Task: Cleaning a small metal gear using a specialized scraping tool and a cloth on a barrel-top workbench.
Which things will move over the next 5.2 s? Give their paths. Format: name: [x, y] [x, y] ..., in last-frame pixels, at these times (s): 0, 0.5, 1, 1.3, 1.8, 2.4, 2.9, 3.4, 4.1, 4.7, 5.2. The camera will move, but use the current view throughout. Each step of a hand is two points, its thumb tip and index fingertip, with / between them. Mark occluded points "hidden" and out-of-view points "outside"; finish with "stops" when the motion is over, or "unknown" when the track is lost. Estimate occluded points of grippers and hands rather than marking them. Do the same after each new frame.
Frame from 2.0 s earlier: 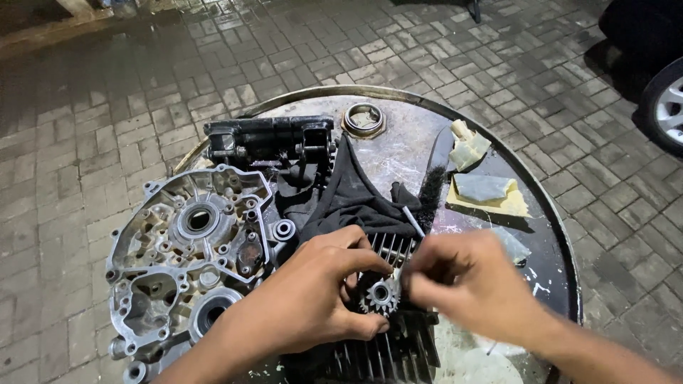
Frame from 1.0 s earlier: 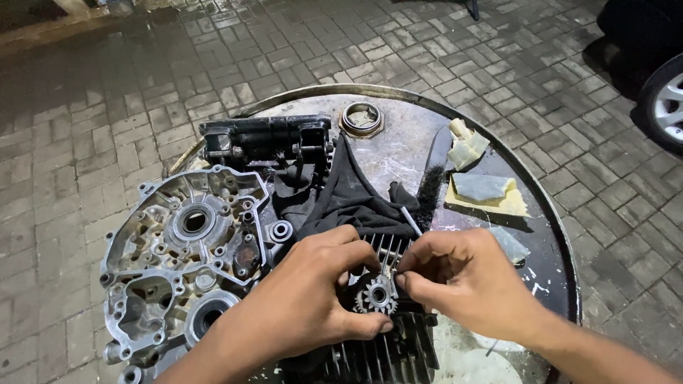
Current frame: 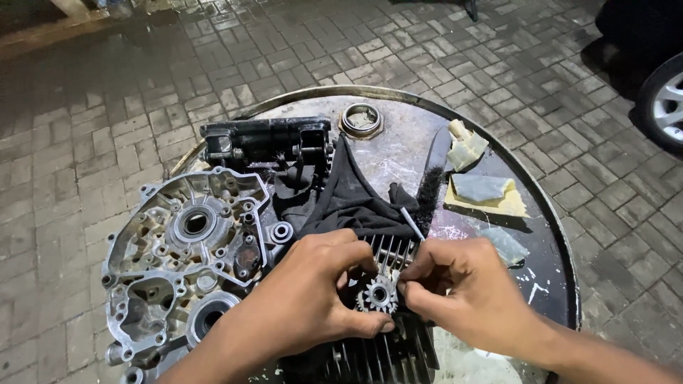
small gray sandpaper scrap: [397, 284] [412, 258] [397, 285] [397, 291] [397, 296] [397, 283] [406, 280] [397, 286] [398, 294] [400, 298] [397, 286]
left hand: [391, 331]/[370, 281] [381, 331]/[383, 282] [387, 337]/[386, 276] [386, 337]/[384, 280] [387, 335]/[388, 282] [386, 334]/[385, 282] [379, 334]/[389, 272] [382, 331]/[380, 279] [381, 332]/[384, 279] [379, 332]/[384, 283] [377, 333]/[389, 284]
right hand: [405, 288]/[403, 294] [412, 255]/[414, 261] [397, 288]/[408, 290] [400, 297]/[401, 303] [401, 303]/[404, 307] [400, 287]/[404, 291] [408, 284]/[406, 281] [396, 295]/[403, 300] [402, 300]/[403, 308] [397, 303]/[405, 311] [396, 290]/[401, 298]

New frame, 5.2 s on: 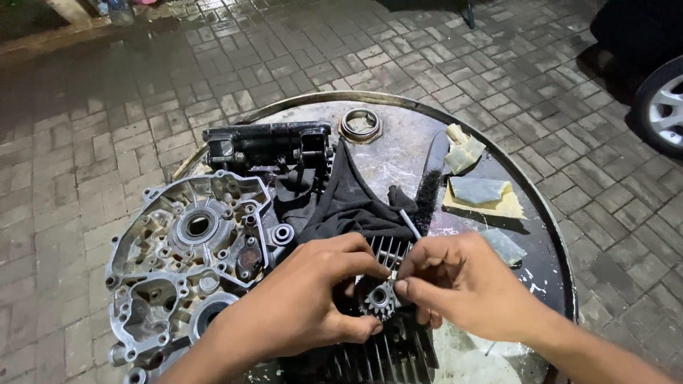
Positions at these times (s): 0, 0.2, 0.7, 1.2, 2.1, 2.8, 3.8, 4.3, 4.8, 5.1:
small gray sandpaper scrap: [396, 285] [394, 280] [409, 269] [399, 286] [395, 287] [396, 284] [396, 281] [397, 287] [405, 281] [405, 281]
left hand: [377, 331]/[388, 283] [373, 327]/[389, 276] [382, 330]/[387, 271] [386, 334]/[379, 277] [379, 328]/[384, 277] [365, 325]/[388, 267] [370, 327]/[380, 277] stops
right hand: [395, 289]/[400, 297] [395, 286]/[402, 291] [407, 272]/[417, 275] [402, 288]/[403, 288] [396, 296]/[403, 301] [396, 293]/[397, 293] [402, 286]/[401, 292] [399, 287]/[408, 288] [411, 274]/[418, 284] [412, 250]/[389, 225]

